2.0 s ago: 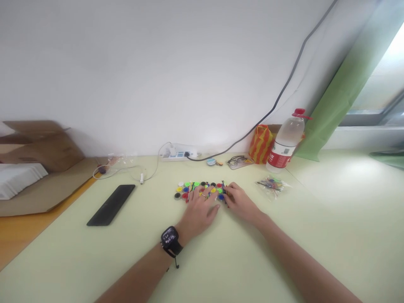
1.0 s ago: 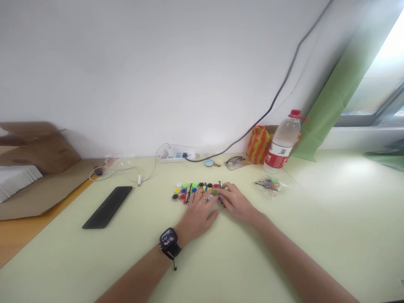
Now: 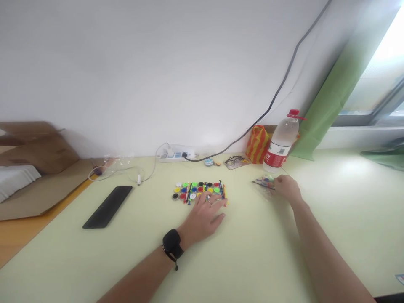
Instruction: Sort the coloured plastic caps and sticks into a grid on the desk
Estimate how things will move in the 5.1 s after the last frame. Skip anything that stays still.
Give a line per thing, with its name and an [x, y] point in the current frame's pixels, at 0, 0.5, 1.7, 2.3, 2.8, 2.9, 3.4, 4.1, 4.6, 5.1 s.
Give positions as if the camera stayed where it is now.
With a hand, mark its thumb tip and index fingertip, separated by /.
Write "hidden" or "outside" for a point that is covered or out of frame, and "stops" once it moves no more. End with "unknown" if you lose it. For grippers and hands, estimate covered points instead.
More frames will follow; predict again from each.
clear plastic bag: [269, 186] [252, 169] hidden hidden hidden hidden hidden hidden hidden hidden
black plastic cap: hidden hidden [240, 184] [245, 180] [238, 173] [237, 174] [233, 179] [227, 184] hidden hidden
red plastic cap: hidden hidden [247, 188] hidden hidden hidden hidden [254, 183] [244, 173] [239, 181]
black plastic stick: hidden hidden [239, 184] [242, 178] [239, 170] [237, 172] [236, 179] [243, 189] stops
red plastic stick: hidden hidden [246, 187] hidden hidden hidden hidden [254, 184] [243, 172] [239, 182]
left hand: [221, 215]/[228, 203] [221, 216]/[227, 206] [220, 217]/[228, 207] [223, 198]/[228, 194] [241, 176]/[243, 174] [239, 178]/[241, 178] [235, 188]/[233, 188] [231, 187]/[233, 186] [236, 180]/[238, 175] [240, 182]/[244, 181]
right hand: [275, 179]/[274, 183] [255, 165]/[258, 170] unknown

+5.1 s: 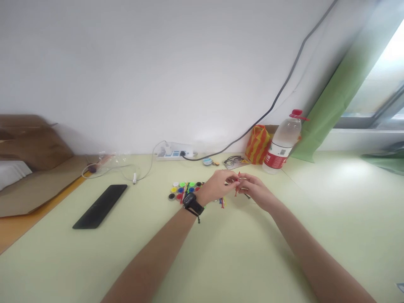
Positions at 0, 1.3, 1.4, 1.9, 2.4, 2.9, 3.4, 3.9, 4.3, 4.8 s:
blue plastic cap: hidden [248, 181] [248, 181] [250, 178] [239, 176] [239, 182] [235, 199] hidden hidden hidden
green plastic cap: [258, 182] [258, 182] [258, 182] [258, 182] hidden hidden hidden [262, 181] [244, 174] [240, 177]
red plastic stick: [238, 184] [245, 188] stops
blue plastic stick: hidden [246, 179] [246, 179] [247, 177] [240, 178] [240, 186] [244, 187] stops
left hand: [240, 184]/[243, 183] [233, 200]/[237, 193] [233, 200]/[238, 191] [231, 196]/[233, 190] [241, 180]/[244, 175] [240, 188]/[241, 184] [238, 203]/[240, 203] [230, 192]/[232, 189] [237, 181]/[240, 174] [241, 180]/[245, 174]
right hand: [239, 185]/[237, 182] [253, 181]/[251, 182] [251, 181]/[249, 179] [252, 177]/[248, 178] [239, 179]/[240, 178] [239, 184]/[238, 184] [244, 185]/[241, 180] [260, 184]/[257, 180] [247, 175]/[243, 173] [243, 174]/[239, 178]

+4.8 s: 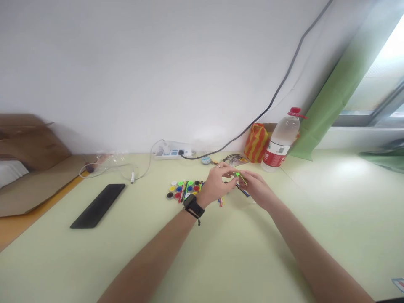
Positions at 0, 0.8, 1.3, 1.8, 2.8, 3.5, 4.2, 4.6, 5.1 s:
green plastic cap: [237, 175] [240, 198] [231, 190] stops
yellow plastic cap: hidden hidden hidden [263, 187] [239, 179] [239, 199] [223, 192] hidden hidden
white plastic cap: [263, 203] [263, 203] [263, 203] [263, 203] hidden hidden [263, 201] [243, 182] [241, 188]
green plastic stick: [241, 178] [252, 177] [248, 184] [248, 184] [248, 184] [248, 184] [248, 184] hidden hidden
yellow plastic stick: hidden hidden hidden [258, 186] [240, 178] [249, 178] [248, 191] hidden hidden
white plastic stick: [259, 202] [259, 202] [259, 202] [259, 202] [259, 202] [259, 202] [258, 200] [244, 183] [245, 178]
left hand: [238, 179]/[242, 172] [241, 200]/[245, 201] [232, 192]/[236, 191] [227, 182]/[229, 176] [239, 186]/[244, 183] [240, 202]/[241, 201] [232, 196]/[233, 187] [244, 188]/[247, 179] [243, 191]/[243, 191]
right hand: [240, 173]/[237, 176] [252, 181]/[250, 176] [258, 188]/[257, 188] [262, 184]/[261, 186] [240, 183]/[240, 182] [248, 183]/[246, 181] [264, 206]/[265, 204] [245, 181]/[243, 180] [244, 185]/[244, 187]

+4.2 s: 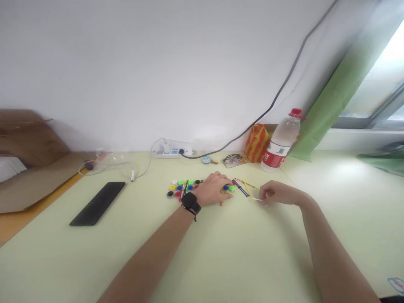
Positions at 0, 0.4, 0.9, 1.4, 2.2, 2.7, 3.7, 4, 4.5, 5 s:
white plastic cap: [263, 200] [244, 182] [241, 187] [236, 199] [234, 196] stops
green plastic stick: [247, 184] hidden hidden hidden hidden hidden [240, 191] stops
yellow plastic stick: [248, 190] hidden hidden hidden [246, 186] [244, 196] [240, 194] stops
white plastic stick: [258, 199] [246, 183] [246, 177] [243, 180] hidden hidden hidden hidden hidden hidden
left hand: [233, 196]/[233, 186] [245, 187]/[248, 179] [243, 191]/[244, 191] [240, 202]/[244, 198] [237, 194]/[238, 188] [233, 191]/[237, 186] [228, 189]/[231, 183] [214, 168]/[216, 161] [164, 184]/[161, 189] [161, 188]/[157, 196]
right hand: [264, 205]/[265, 204] [245, 181]/[244, 180] [244, 185]/[244, 186] [244, 185]/[243, 181] [244, 189]/[240, 185] [242, 191]/[240, 189] [237, 194]/[239, 190] [241, 190]/[240, 190] [246, 183]/[246, 186] [251, 187]/[250, 189]

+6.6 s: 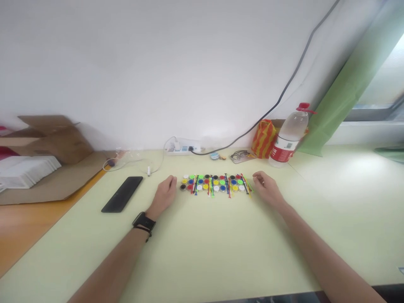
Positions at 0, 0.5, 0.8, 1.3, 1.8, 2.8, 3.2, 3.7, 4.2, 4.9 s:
white plastic cap: [242, 188] [242, 188] [242, 188] [242, 188] [242, 188] [242, 188] [242, 188] [242, 188] [242, 188] [222, 209]
white plastic stick: hidden hidden hidden hidden hidden [247, 182] [247, 181] [256, 179] [249, 185] [224, 206]
white plastic stick: hidden hidden hidden hidden hidden [198, 195] [200, 200] [202, 203] [204, 208] [209, 208]
left hand: [177, 179]/[173, 188] [171, 177]/[170, 187] [169, 188]/[174, 188] [170, 192]/[174, 193] [180, 188]/[185, 188] [198, 197]/[200, 197] [202, 201]/[204, 203] [204, 205]/[205, 207] [206, 211]/[208, 213] [210, 213]/[212, 209]
right hand: [255, 179]/[254, 181] [259, 175]/[262, 187] [262, 178]/[257, 181] [268, 189]/[261, 184] [269, 188]/[262, 184] [249, 185]/[247, 184] [248, 180]/[248, 182] [256, 175]/[257, 178] [246, 190]/[244, 188] [225, 212]/[226, 212]

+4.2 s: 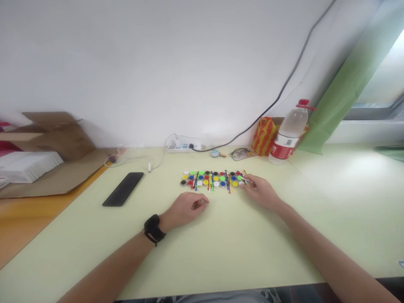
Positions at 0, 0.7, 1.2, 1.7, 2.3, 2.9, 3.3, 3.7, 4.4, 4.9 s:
white plastic cap: [241, 183] [221, 203] [220, 209] [219, 211] [220, 211] [221, 208] stops
white plastic stick: [248, 180] [223, 200] [222, 204] [222, 206] [223, 205] [224, 202] [222, 202] [221, 205] [218, 211] [218, 211]
white plastic stick: [204, 201] [208, 202] [209, 203] [213, 210] [214, 210] [215, 208] hidden hidden hidden hidden
left hand: [205, 204]/[208, 206] [209, 206]/[212, 202] [214, 205]/[215, 207] [211, 208]/[209, 212] [216, 216]/[223, 211] [214, 209]/[219, 209] [213, 210]/[221, 208] [217, 219]/[221, 213] [207, 195]/[210, 190] [206, 195]/[209, 192]
right hand: [245, 184]/[244, 183] [224, 205]/[226, 205] [221, 207]/[215, 210] [223, 208]/[223, 204] [223, 209]/[223, 204] [224, 202]/[225, 201] [221, 203]/[223, 204] [222, 205]/[223, 206] [230, 205]/[230, 217] [244, 184]/[245, 194]

